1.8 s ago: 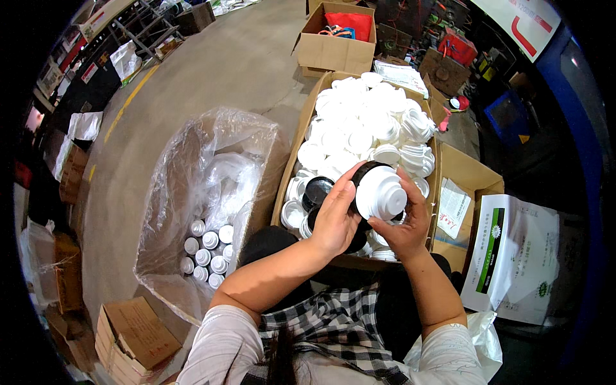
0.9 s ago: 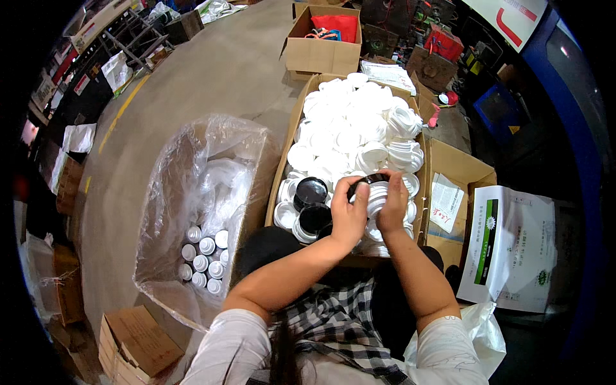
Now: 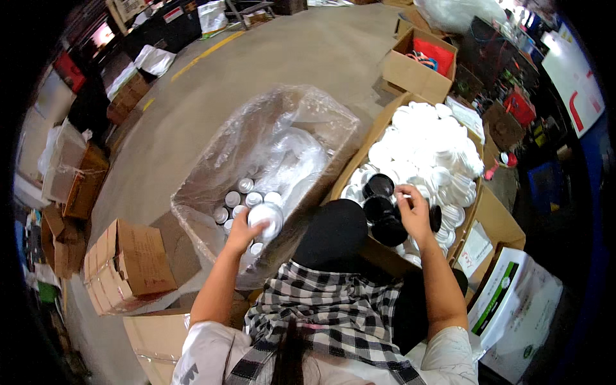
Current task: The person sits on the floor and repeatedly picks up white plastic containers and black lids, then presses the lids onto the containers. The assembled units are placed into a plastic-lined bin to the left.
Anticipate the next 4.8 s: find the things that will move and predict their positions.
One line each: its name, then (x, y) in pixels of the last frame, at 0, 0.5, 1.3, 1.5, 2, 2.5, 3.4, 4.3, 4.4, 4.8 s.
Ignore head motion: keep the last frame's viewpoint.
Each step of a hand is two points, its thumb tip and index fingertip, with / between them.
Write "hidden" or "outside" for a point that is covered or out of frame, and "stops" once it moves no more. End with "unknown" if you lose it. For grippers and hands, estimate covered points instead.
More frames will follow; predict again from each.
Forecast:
white plastic container: (266, 221) (248, 287) (271, 203) (295, 219) (297, 220) hidden hidden hidden hidden hidden
black round lid: (339, 240) (249, 279) hidden hidden hidden hidden hidden hidden hidden hidden
black round lid: (379, 187) (379, 187) (379, 187) (379, 187) (379, 187) (379, 187) (388, 174) (426, 171) (425, 170) (420, 165)
left hand: (265, 227)/(256, 213) (254, 298)/(249, 279) (275, 201)/(269, 206) (298, 218)/(290, 220) (300, 225)/(291, 221) (382, 165)/(378, 161) (383, 170)/(373, 162) (403, 156)/(426, 162) (404, 155)/(427, 161) (402, 151)/(427, 157)
right hand: (396, 194)/(395, 185) (292, 236)/(289, 232) (285, 252)/(287, 245) (283, 253)/(281, 245) (342, 250)/(340, 240) (438, 179)/(441, 174) (444, 172)/(446, 166) (458, 174)/(436, 165) (460, 173)/(436, 168) (439, 184)/(448, 165)

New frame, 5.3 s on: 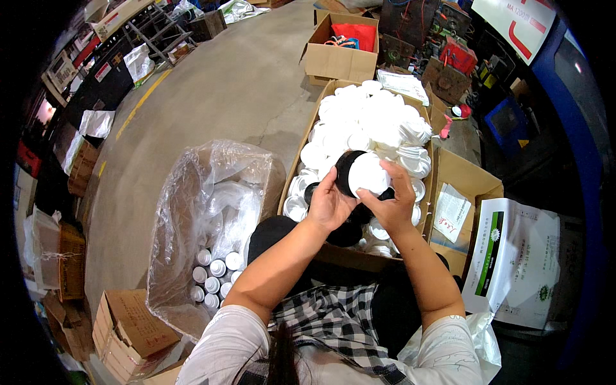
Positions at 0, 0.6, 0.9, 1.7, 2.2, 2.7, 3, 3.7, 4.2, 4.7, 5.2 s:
white plastic container: (370, 175) (366, 175) (369, 174) (372, 186) (366, 182) (205, 234) (208, 264) (249, 251) hidden hidden hidden
black round lid: (346, 171) (349, 166) (357, 159) (368, 170) (368, 167) (214, 232) hidden hidden hidden hidden hidden
white plastic container: hidden hidden hidden hidden hidden hidden hidden (402, 191) (404, 189) (396, 185) (407, 177)
black round lid: (322, 212) (322, 212) (322, 212) (322, 212) (322, 212) (322, 212) (322, 212) (322, 212) (322, 212) (332, 185) (361, 184)
left hand: (333, 167)/(355, 155) (341, 169)/(356, 154) (363, 178)/(358, 155) (363, 176)/(362, 171) (363, 170)/(356, 168) (196, 231)/(200, 234) (203, 261)/(208, 271) (252, 251)/(243, 255) (250, 199)/(246, 196) (327, 180)/(326, 176) (331, 170)/(362, 169)
right hand: (364, 191)/(385, 163) (358, 194)/(380, 165) (390, 176)/(387, 157) (393, 168)/(382, 168) (389, 167)/(377, 168) (351, 167)/(356, 153) (355, 174)/(354, 151) (394, 199)/(405, 173) (429, 180)/(407, 175) (417, 173)/(394, 166) (431, 176)/(417, 160)

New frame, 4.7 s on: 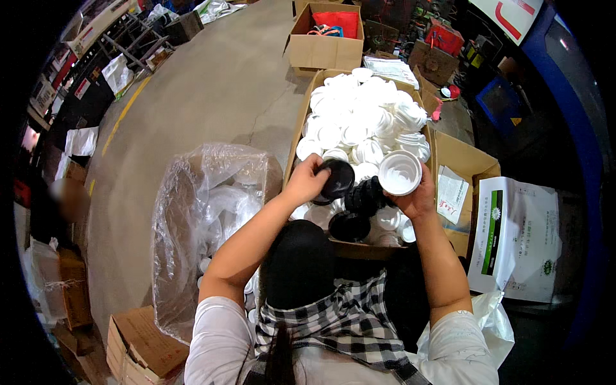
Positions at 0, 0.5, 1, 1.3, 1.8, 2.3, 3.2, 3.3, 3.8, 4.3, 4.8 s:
white plastic container: (399, 173) (412, 165) (391, 181) (382, 184) (378, 185) (375, 184) (285, 157) (217, 186) (251, 269) (225, 241) (225, 259)
black round lid: (334, 179) (369, 177) (361, 182) (361, 182) (361, 180) (359, 175) (268, 140) (199, 180) (215, 225) (224, 245) hidden
left hand: (327, 174)/(326, 169) (334, 164)/(367, 161) (336, 167)/(368, 166) (348, 172)/(374, 168) (350, 172)/(374, 170) (377, 189)/(373, 173) (282, 176)/(261, 160) (219, 203)/(209, 195) (246, 267)/(244, 271) (221, 263)/(212, 263) (231, 260)/(222, 257)
right hand: (420, 160)/(396, 155) (437, 163)/(420, 147) (385, 199)/(402, 163) (374, 209)/(397, 166) (371, 211)/(391, 168) (371, 210)/(386, 169) (418, 153)/(398, 148) (427, 153)/(408, 150) (414, 163)/(404, 165) (416, 168)/(410, 173) (422, 165)/(414, 170)

